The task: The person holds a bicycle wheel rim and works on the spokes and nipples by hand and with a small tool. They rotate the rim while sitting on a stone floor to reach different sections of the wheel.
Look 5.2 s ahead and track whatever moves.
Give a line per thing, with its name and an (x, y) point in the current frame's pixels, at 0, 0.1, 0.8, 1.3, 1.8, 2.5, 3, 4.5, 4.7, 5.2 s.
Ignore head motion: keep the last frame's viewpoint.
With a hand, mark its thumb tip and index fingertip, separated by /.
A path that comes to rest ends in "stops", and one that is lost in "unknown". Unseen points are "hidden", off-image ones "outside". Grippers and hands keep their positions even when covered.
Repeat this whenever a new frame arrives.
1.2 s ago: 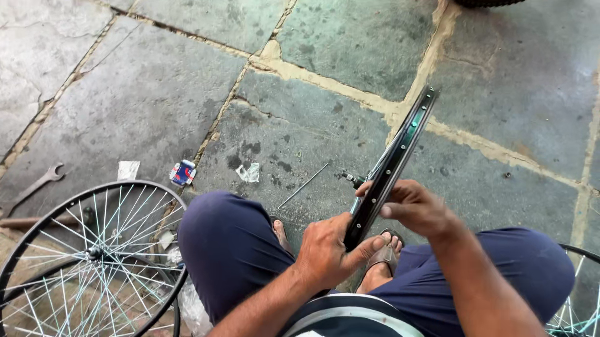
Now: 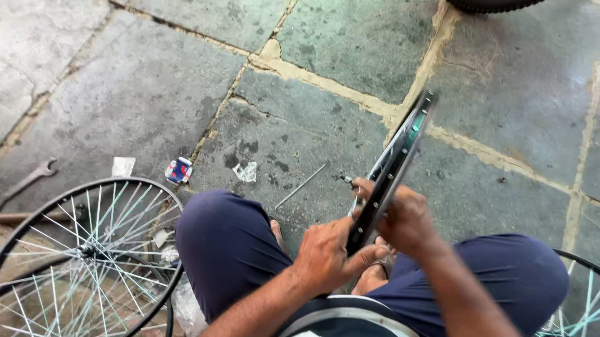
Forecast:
black spoked bicycle wheel: (386, 176) (389, 178) (394, 176) (391, 180) (382, 179) (372, 187) (350, 160) (269, 123) (296, 102) (318, 68)
left hand: (384, 256)/(359, 236) (387, 257)/(354, 243) (393, 245)/(357, 198) (375, 246)/(372, 187) (371, 248)/(345, 190) (369, 229)/(369, 183) (342, 157)/(339, 119) (248, 95)/(226, 87) (293, 81)/(276, 64) (314, 55)/(318, 31)
right hand: (363, 208)/(362, 183) (356, 201)/(368, 184) (388, 212)/(378, 199) (407, 203)/(409, 193) (383, 216)/(379, 211) (402, 188)/(400, 182) (436, 177)/(434, 173) (367, 215)/(366, 205) (338, 259)/(336, 253) (320, 194)/(318, 190)

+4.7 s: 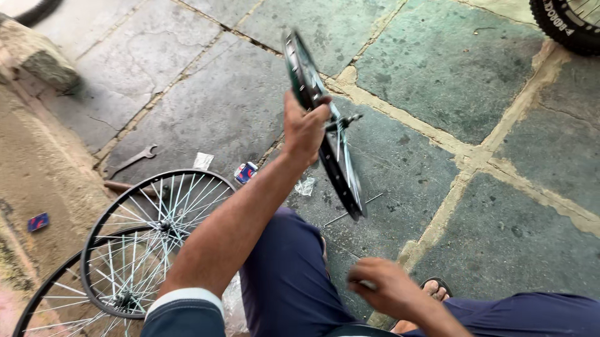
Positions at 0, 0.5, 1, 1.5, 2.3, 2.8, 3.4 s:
black spoked bicycle wheel: (327, 126) (351, 97) (361, 90) (349, 82) (397, 203) (425, 224) (419, 221)
small round metal spoke key: hidden hidden hidden hidden (475, 214) (447, 231) (435, 222)
left hand: (325, 108)/(313, 92) (348, 85)/(355, 64) (370, 76)/(376, 59) (347, 59)/(356, 45) (394, 215)/(398, 191) (395, 242)/(400, 205) (389, 241)/(390, 201)
right hand: (353, 287)/(353, 281) (363, 221)/(362, 216) (312, 222)/(309, 218) (296, 209)/(294, 196) (463, 207)/(459, 209) (412, 228)/(426, 218) (404, 231)/(422, 214)

